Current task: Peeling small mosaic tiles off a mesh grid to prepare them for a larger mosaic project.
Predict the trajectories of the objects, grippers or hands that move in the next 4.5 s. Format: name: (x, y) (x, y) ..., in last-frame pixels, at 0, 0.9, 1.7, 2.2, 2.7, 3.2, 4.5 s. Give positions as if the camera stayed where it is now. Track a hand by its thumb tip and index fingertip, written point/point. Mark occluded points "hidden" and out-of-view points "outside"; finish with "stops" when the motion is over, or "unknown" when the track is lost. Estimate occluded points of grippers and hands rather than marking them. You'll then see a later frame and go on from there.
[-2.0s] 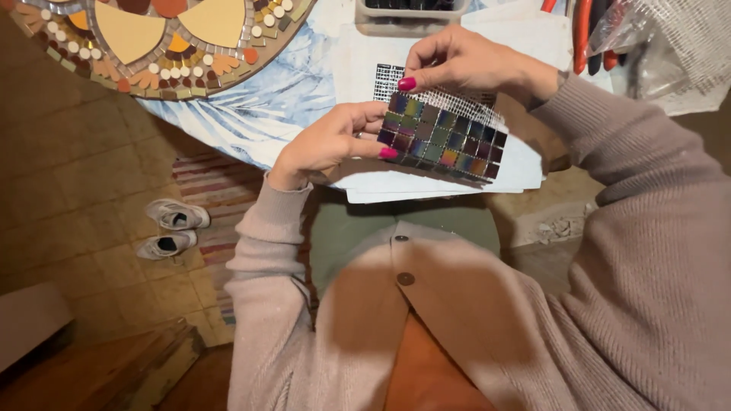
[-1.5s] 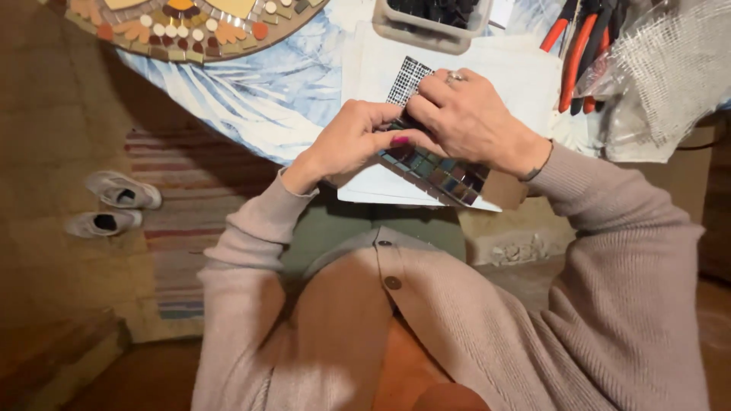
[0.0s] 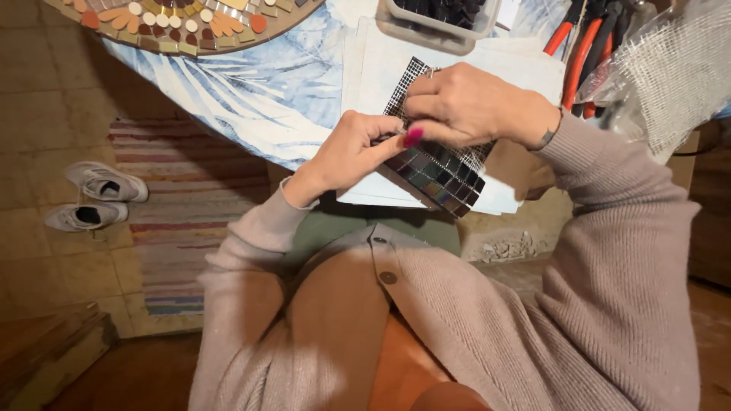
mesh-backed sheet of dark mosaic tiles: (436, 146) (445, 160) (445, 159) (445, 157) (440, 152) (430, 150) (429, 160)
left hand: (411, 142)/(402, 155) (408, 150)/(412, 141) (413, 139)/(423, 133) (410, 172)/(411, 152) (415, 176)/(417, 156) (419, 167)/(407, 167) (428, 188)/(422, 189)
right hand: (408, 129)/(428, 116) (413, 124)/(419, 110) (407, 60)/(426, 91) unknown

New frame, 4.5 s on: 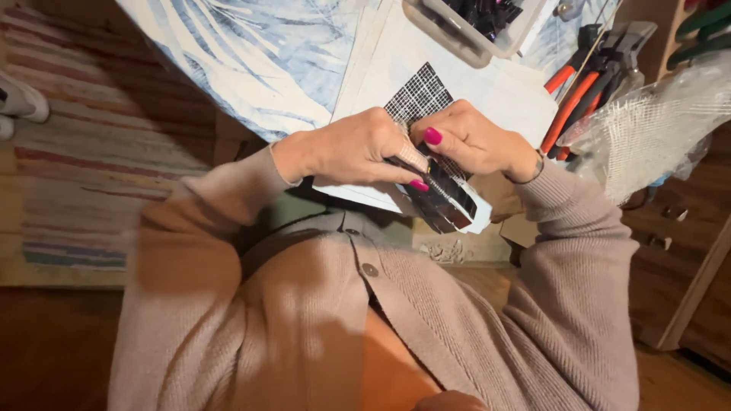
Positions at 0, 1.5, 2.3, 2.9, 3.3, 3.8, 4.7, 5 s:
mesh-backed sheet of dark mosaic tiles: (428, 154) (427, 141) (426, 133) (423, 136) (429, 145) (436, 145) (429, 137) (433, 130)
left hand: (423, 183)/(414, 182) (413, 168)/(393, 173) (413, 164)/(424, 158) (410, 159)/(426, 147) (406, 174)/(423, 166) (408, 170)/(424, 162) (407, 169)/(422, 168) (410, 170)/(423, 172)
right hand: (427, 135)/(440, 159) (415, 163)/(438, 147) (438, 121)/(435, 148) (443, 107)/(452, 138) (525, 64)/(500, 103) unknown

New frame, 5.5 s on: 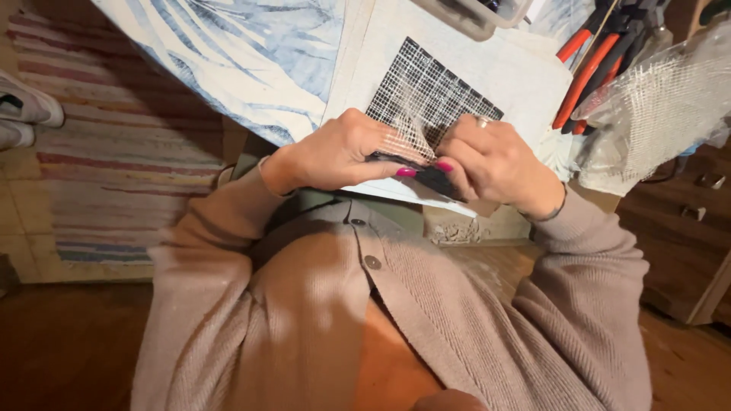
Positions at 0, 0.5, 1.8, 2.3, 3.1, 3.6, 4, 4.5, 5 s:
mesh-backed sheet of dark mosaic tiles: (425, 114) (424, 126) (438, 139) (442, 127) (439, 145) (444, 135) (445, 136) (445, 127) (434, 117)
left hand: (403, 173)/(416, 164) (395, 172)/(427, 157) (405, 179)/(441, 168) (436, 149)/(442, 161) (424, 151)/(440, 155) (431, 145)/(446, 149) (429, 158)/(468, 142) (426, 146)/(402, 174) (406, 168)/(429, 160)
right hand: (442, 156)/(447, 154) (442, 125)/(466, 142) (441, 154)/(456, 159) (456, 136)/(443, 147) (475, 126)/(492, 117) (479, 119)/(500, 118) (459, 152)/(459, 145) (439, 191)/(446, 197) (461, 175)/(437, 194)

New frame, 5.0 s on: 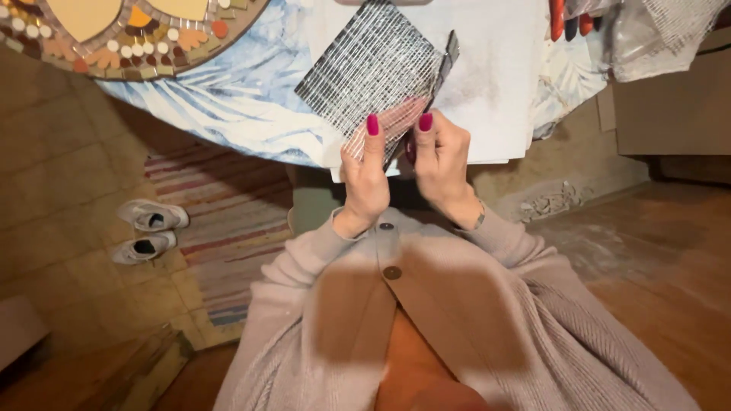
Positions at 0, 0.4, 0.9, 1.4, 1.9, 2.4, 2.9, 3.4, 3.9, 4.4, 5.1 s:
mesh-backed sheet of dark mosaic tiles: (379, 78) (366, 79) (352, 85) (351, 84) (337, 76) (350, 81) (341, 88) stops
left hand: (373, 132)/(399, 118) (377, 128)/(372, 106) (353, 106)/(379, 94) (336, 105)/(363, 69) (270, 112)/(366, 74) (390, 84)/(378, 80) (386, 68)/(387, 95) (396, 79)/(405, 107) (388, 86)/(404, 95) (388, 76)/(409, 95) (374, 61)/(377, 69)
right hand: (421, 117)/(418, 147) (426, 117)/(406, 130) (434, 111)/(410, 135) outside (383, 107)/(404, 114) (376, 110)/(387, 93) (386, 94)/(405, 104) (405, 86)/(403, 114) (421, 88)/(404, 119) (438, 85)/(414, 99) (436, 67)/(422, 83)

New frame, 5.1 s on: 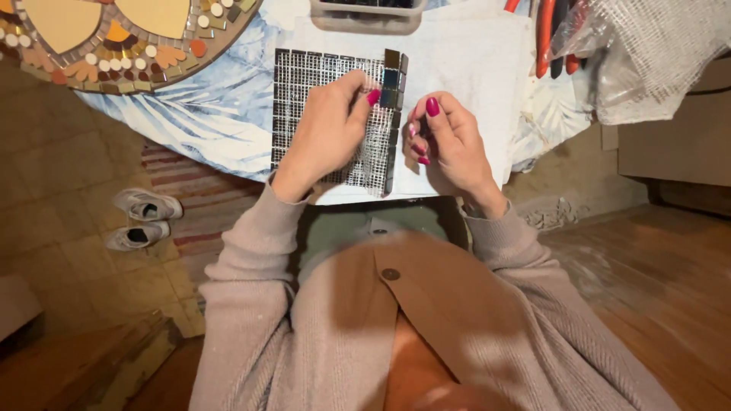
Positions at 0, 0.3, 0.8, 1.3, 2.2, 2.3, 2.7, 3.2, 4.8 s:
left hand: (369, 97)/(372, 104) (387, 84)/(380, 115) (391, 96)/(403, 122) (375, 95)/(398, 114) (392, 97)/(419, 86) (393, 98)/(415, 90) (392, 110)/(416, 123) (378, 103)/(401, 124) (382, 71)/(405, 52)
right hand: (429, 105)/(416, 118) (420, 98)/(413, 128) (400, 113)/(402, 131) (414, 108)/(401, 130) unknown

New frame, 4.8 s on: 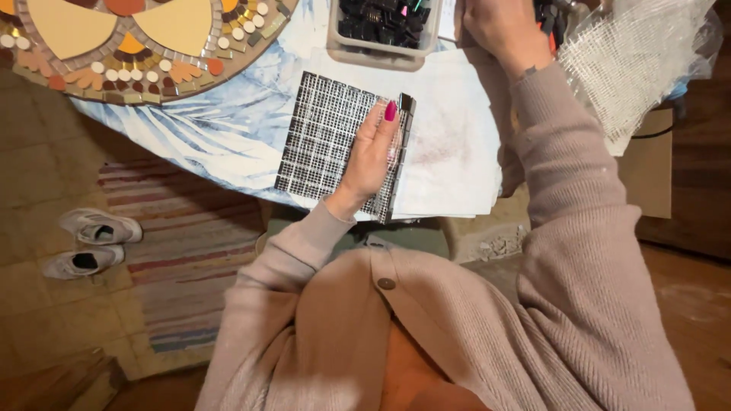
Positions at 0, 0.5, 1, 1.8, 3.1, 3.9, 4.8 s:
mesh-backed sheet of dark mosaic tiles: (343, 143) (344, 136) (339, 144) (340, 156) (339, 154) (342, 158) (343, 172)
left hand: (393, 116)/(411, 100) (396, 92)/(407, 104) (391, 110)/(402, 114) (408, 130)/(410, 132) (413, 131)/(417, 150) (408, 127)/(416, 148) (399, 144)/(419, 158)

